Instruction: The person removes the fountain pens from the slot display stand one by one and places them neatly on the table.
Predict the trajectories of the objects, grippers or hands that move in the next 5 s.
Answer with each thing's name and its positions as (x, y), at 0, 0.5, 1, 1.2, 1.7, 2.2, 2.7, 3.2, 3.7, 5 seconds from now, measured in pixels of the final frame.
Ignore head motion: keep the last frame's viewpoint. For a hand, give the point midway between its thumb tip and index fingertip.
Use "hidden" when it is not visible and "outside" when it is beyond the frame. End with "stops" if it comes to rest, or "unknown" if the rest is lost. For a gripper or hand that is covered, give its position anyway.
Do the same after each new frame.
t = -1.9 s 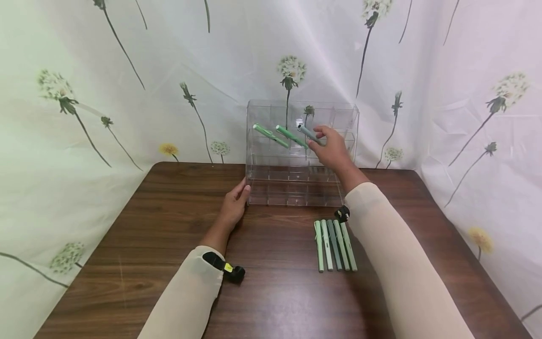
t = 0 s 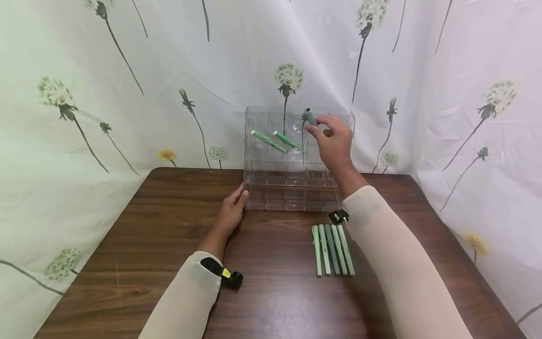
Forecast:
gray-blue fountain pen: (313, 123) (310, 136) (315, 157) (315, 165) (316, 184) (313, 200) (314, 215) (313, 229) (313, 239) (311, 245)
right hand: (296, 123) (294, 136) (300, 147) (303, 146) (303, 163) (300, 181) (301, 197) (300, 212) (298, 222) (294, 229)

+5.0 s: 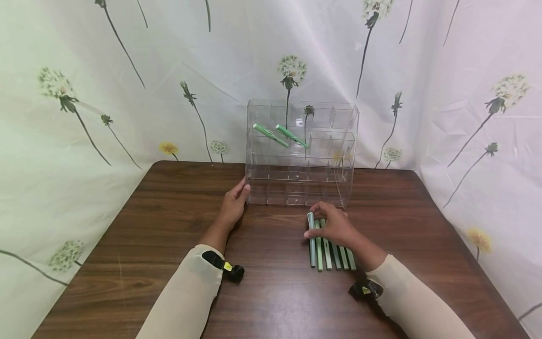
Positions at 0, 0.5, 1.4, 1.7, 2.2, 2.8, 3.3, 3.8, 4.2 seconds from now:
right hand: (296, 224) (296, 226) (294, 225) (290, 228) (286, 233) (290, 234) (294, 229) (295, 226) (296, 214)

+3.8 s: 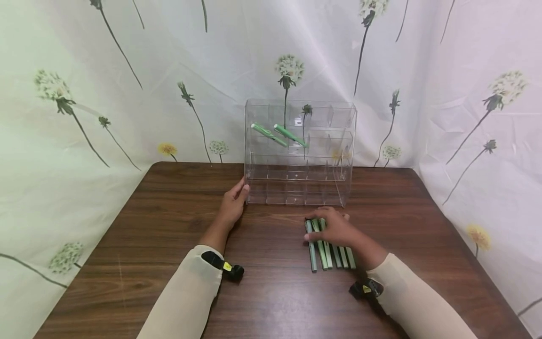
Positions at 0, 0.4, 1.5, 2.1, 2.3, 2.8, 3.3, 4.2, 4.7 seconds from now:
bright green fountain pen: (289, 135) (289, 135) (289, 135) (289, 135) (289, 135) (289, 135) (289, 130) (306, 111) (304, 133)
right hand: (294, 226) (295, 213) (294, 139) (279, 132) (276, 133) (274, 135) (275, 131) (293, 108) (292, 129)

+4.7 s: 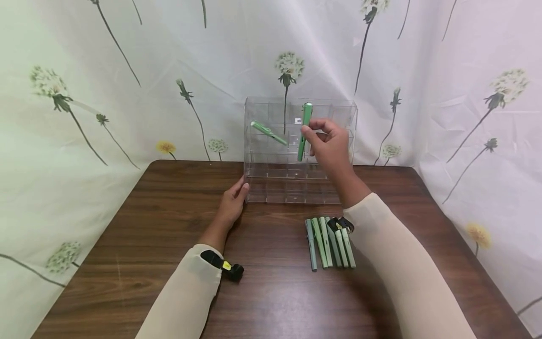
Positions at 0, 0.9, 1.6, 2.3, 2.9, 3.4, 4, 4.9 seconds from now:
bright green fountain pen: (304, 132) (304, 174) (304, 198) (305, 225) (304, 236) (304, 240) stops
right hand: (292, 128) (294, 151) (293, 178) (293, 205) (290, 217) (290, 221) stops

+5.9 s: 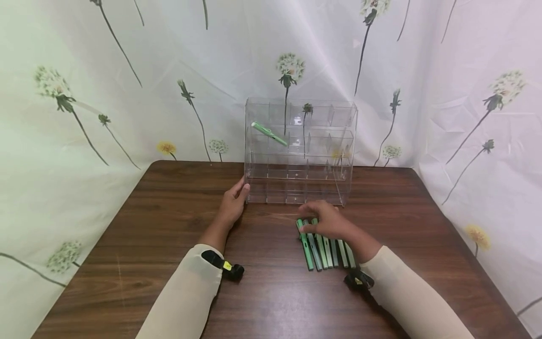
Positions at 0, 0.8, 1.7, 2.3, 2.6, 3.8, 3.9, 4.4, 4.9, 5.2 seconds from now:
light green fountain pen: (269, 134) (269, 134) (269, 134) (268, 133) (269, 133) (277, 115) (277, 114) (280, 111) (272, 127) (273, 148)
right hand: (288, 220) (281, 176) (266, 130) (256, 129) (254, 131) (264, 117) (265, 115) (266, 109) (259, 127) (258, 135)

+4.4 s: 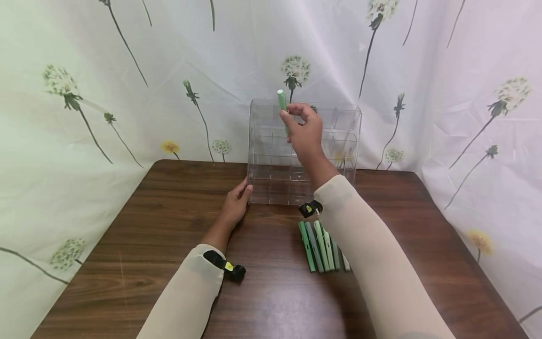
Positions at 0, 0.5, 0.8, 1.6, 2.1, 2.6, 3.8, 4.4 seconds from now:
light green fountain pen: (285, 113) (277, 129) (278, 150) (289, 180) (291, 188) (293, 202) (300, 230) (298, 237)
right hand: (271, 111) (264, 128) (263, 136) (273, 156) (279, 168) (278, 182) (283, 212) (283, 220)

